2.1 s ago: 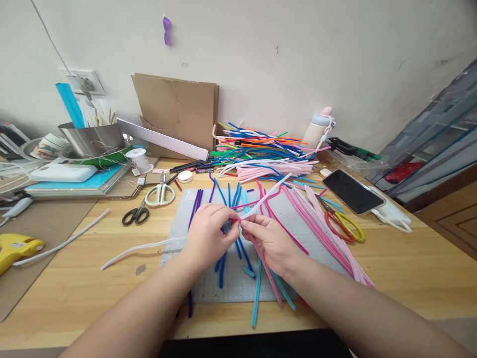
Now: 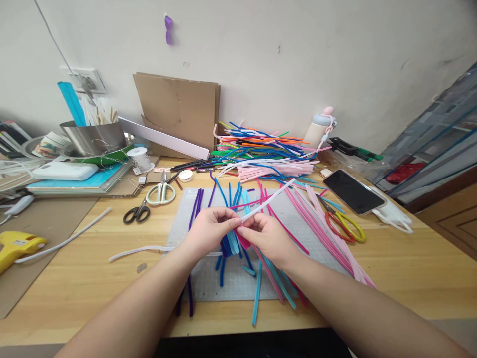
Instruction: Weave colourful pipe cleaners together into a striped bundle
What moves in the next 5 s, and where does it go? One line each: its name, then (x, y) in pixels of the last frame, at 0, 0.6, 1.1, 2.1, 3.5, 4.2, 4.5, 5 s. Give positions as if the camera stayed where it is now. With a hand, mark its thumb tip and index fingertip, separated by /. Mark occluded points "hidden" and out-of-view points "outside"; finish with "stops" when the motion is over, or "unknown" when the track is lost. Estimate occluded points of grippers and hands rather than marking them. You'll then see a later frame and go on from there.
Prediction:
striped woven pipe cleaner bundle: (233, 240) (224, 228) (221, 228) (223, 227) (231, 225) (232, 231) (230, 234) (230, 235)
left hand: (242, 220)/(240, 224) (230, 207)/(226, 213) (229, 206)/(224, 212) (231, 209)/(229, 216) (234, 207)/(232, 210) (236, 214)/(240, 210) (237, 216)/(242, 216) (236, 216)/(239, 219)
right hand: (236, 227)/(243, 229) (239, 219)/(238, 228) (234, 229)/(235, 235) (238, 227)/(239, 228) (244, 217)/(243, 213) (244, 217)/(245, 216) (243, 220)/(244, 215) (245, 216)/(244, 214)

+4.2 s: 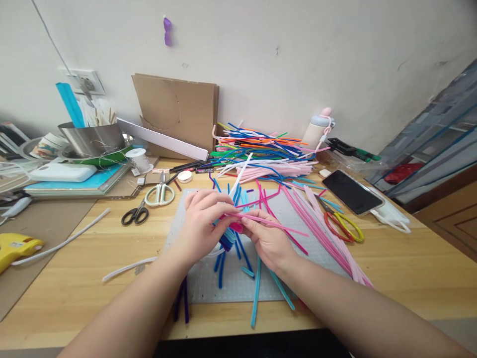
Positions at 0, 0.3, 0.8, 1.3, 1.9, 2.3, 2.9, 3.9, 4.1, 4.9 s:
striped woven pipe cleaner bundle: (230, 232) (229, 235) (228, 236) (222, 254) (221, 254) (221, 254) (221, 259) (222, 263) (221, 261) (227, 248)
left hand: (234, 215)/(238, 211) (235, 217)/(241, 217) (235, 217)/(238, 219) (238, 232)/(238, 235) (238, 232)/(236, 234) (239, 228)/(236, 232) (243, 234)/(238, 236) (246, 240)/(242, 243) (245, 238)/(241, 241) (242, 227)/(240, 225)
right hand: (243, 218)/(244, 217) (242, 221)/(243, 216) (243, 216)/(243, 215) (239, 232)/(241, 238) (239, 232)/(240, 238) (241, 230)/(241, 232) (242, 240)/(242, 233) (244, 244)/(241, 240) (242, 241)/(241, 237) (243, 230)/(243, 229)

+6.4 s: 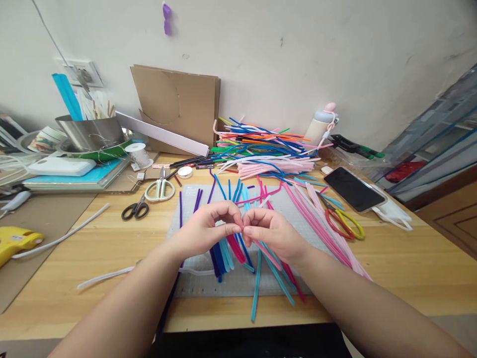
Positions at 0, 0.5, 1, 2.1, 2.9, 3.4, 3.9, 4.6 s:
striped woven pipe cleaner bundle: (227, 252) (228, 252) (229, 255) (225, 255) (222, 225) (224, 222) (221, 218) (222, 221)
left hand: (243, 229)/(239, 230) (243, 226)/(237, 231) (244, 225)/(238, 228) (239, 236)/(238, 246) (226, 208)/(224, 214) (227, 207)/(224, 212) (208, 189)/(204, 192) (230, 204)/(231, 208)
right hand: (243, 230)/(245, 230) (240, 230)/(242, 229) (238, 228)/(238, 229) (244, 251)/(233, 256) (238, 223)/(237, 229) (238, 220)/(238, 235) (239, 217)/(237, 229) (237, 219)/(236, 232)

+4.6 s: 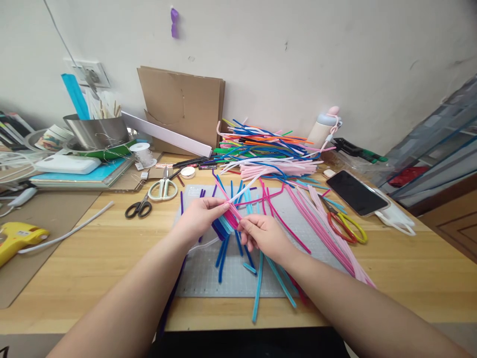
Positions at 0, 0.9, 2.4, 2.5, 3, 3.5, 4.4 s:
striped woven pipe cleaner bundle: (225, 222) (225, 223) (230, 238) stops
left hand: (233, 205)/(234, 209) (234, 203)/(233, 208) (244, 222)/(239, 221) (243, 222)/(240, 220) (242, 221)/(241, 222) (241, 222)/(238, 222) (242, 222)/(242, 221)
right hand: (240, 220)/(238, 232) (238, 221)/(238, 235) (241, 222)/(241, 227) stops

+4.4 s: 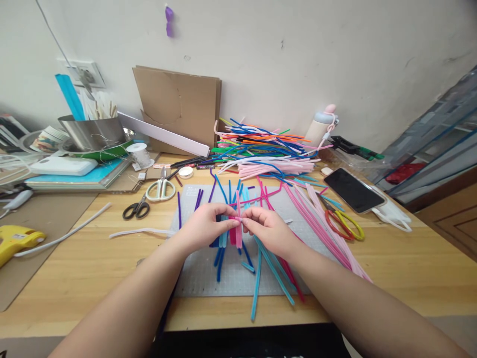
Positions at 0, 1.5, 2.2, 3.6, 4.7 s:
left hand: (239, 221)/(240, 220) (237, 230)/(236, 234) (238, 230)/(235, 234) (240, 224)/(238, 227) (239, 225)/(238, 229)
right hand: (242, 220)/(241, 225) (237, 232)/(243, 236) (239, 233)/(242, 236) (239, 224)/(242, 225) (240, 226)/(242, 221)

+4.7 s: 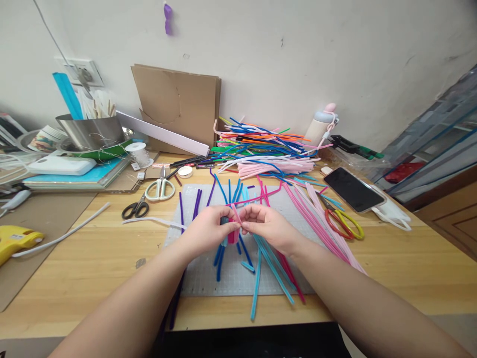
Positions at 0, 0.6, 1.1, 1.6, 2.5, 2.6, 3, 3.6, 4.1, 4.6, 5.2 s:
striped woven pipe cleaner bundle: (232, 233) (228, 227) (227, 225) (220, 232) (222, 233) (222, 232) (223, 226) (224, 222) (222, 219) (222, 216) (226, 227)
red and yellow handled scissors: (338, 216) (338, 216) (337, 213) (318, 220) (272, 238) (270, 237) (264, 237) (264, 237) (261, 233) (258, 241) (289, 219)
left hand: (239, 224)/(238, 228) (235, 219)/(235, 223) (234, 216)/(234, 220) (232, 215)/(229, 218) (230, 219)/(233, 220) (229, 217)/(233, 219) (228, 212)/(229, 214) (226, 213)/(230, 216) (225, 209)/(227, 216) (227, 208)/(229, 212) (236, 210)/(232, 211)
right hand: (240, 225)/(242, 220) (259, 213)/(255, 208) (341, 220)/(350, 225) unknown

